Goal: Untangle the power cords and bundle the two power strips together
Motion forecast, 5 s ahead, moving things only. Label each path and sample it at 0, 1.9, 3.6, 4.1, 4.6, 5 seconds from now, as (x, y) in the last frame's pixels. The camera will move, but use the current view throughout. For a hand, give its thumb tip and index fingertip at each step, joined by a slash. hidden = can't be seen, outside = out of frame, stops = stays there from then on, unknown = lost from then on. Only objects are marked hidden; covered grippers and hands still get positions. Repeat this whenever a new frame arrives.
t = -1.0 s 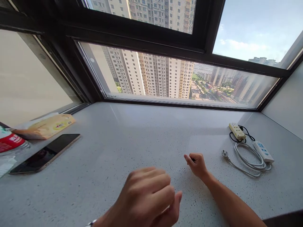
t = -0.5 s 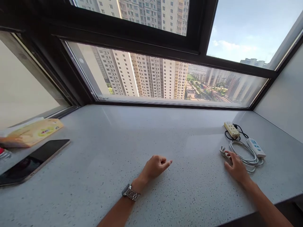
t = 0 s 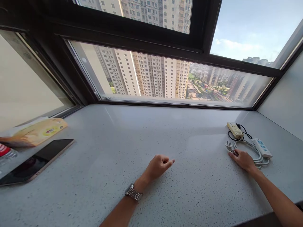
cream power strip with black cord: (235, 131) hidden (269, 151) (255, 146) (240, 135) (236, 134)
white and blue power strip with grey cord: (262, 148) hidden hidden (277, 177) hidden (278, 152)
left hand: (174, 160)/(162, 165) (175, 165)/(163, 168) (176, 140)/(179, 154) unknown

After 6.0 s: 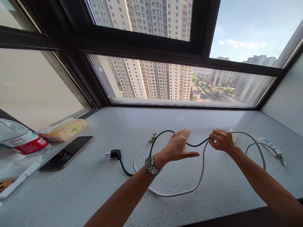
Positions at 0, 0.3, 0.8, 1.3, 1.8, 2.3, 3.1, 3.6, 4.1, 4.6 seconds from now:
cream power strip with black cord: (233, 137) (220, 129) (211, 128) (205, 133) (199, 147) (191, 149) (191, 148) (187, 147) (187, 152) (187, 159)
left hand: (200, 156)/(193, 134) (215, 125)/(210, 130) (221, 87)/(219, 89) (206, 115)/(202, 118) (190, 127)/(186, 134) (180, 138)/(180, 146) (177, 145)/(181, 150) (170, 138)/(173, 143) (176, 140)/(179, 146) unknown
right hand: (213, 137)/(212, 140) (219, 126)/(217, 121) (173, 162)/(170, 172) (240, 135)/(247, 138) (219, 121)/(213, 126) (208, 129)/(204, 132) (212, 132)/(205, 134) (203, 142)/(197, 150) (197, 147)/(194, 157) (197, 140)/(191, 141)

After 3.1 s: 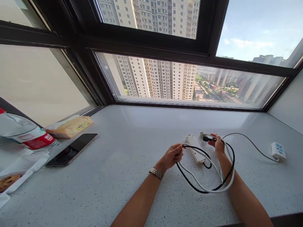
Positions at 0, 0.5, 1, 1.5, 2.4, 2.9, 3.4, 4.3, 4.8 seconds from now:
cream power strip with black cord: (195, 149) (192, 148) (191, 153) (192, 161) (193, 155) (190, 151) (189, 153) (182, 161) (180, 162)
white and blue power strip with grey cord: (278, 151) (280, 151) (279, 151) (279, 151) (280, 152) (278, 152) (225, 156) (221, 154) (221, 151)
left hand: (181, 146)/(184, 150) (174, 139)/(176, 143) (181, 141)/(183, 147) unknown
right hand: (217, 134)/(209, 135) (208, 144)/(201, 152) (202, 149)/(198, 159) (203, 141)/(196, 143) (185, 163)/(181, 150) (253, 151)/(252, 153) (200, 151)/(194, 142) (198, 149)/(193, 157) (216, 143)/(217, 140)

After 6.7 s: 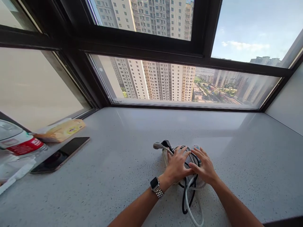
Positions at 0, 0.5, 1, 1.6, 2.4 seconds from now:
cream power strip with black cord: (171, 164) (172, 167) (170, 174) (176, 165) (177, 164)
white and blue power strip with grey cord: (196, 156) (197, 155) (197, 157) (202, 156) (204, 152)
left hand: (197, 169)/(193, 153) (189, 170)/(187, 158) (173, 206)/(176, 167) (180, 173)/(186, 158) (181, 166)/(184, 157)
right hand: (189, 164)/(191, 150) (192, 160)/(191, 152) (194, 160)/(191, 153) (199, 152)/(198, 147) (200, 153)/(197, 150)

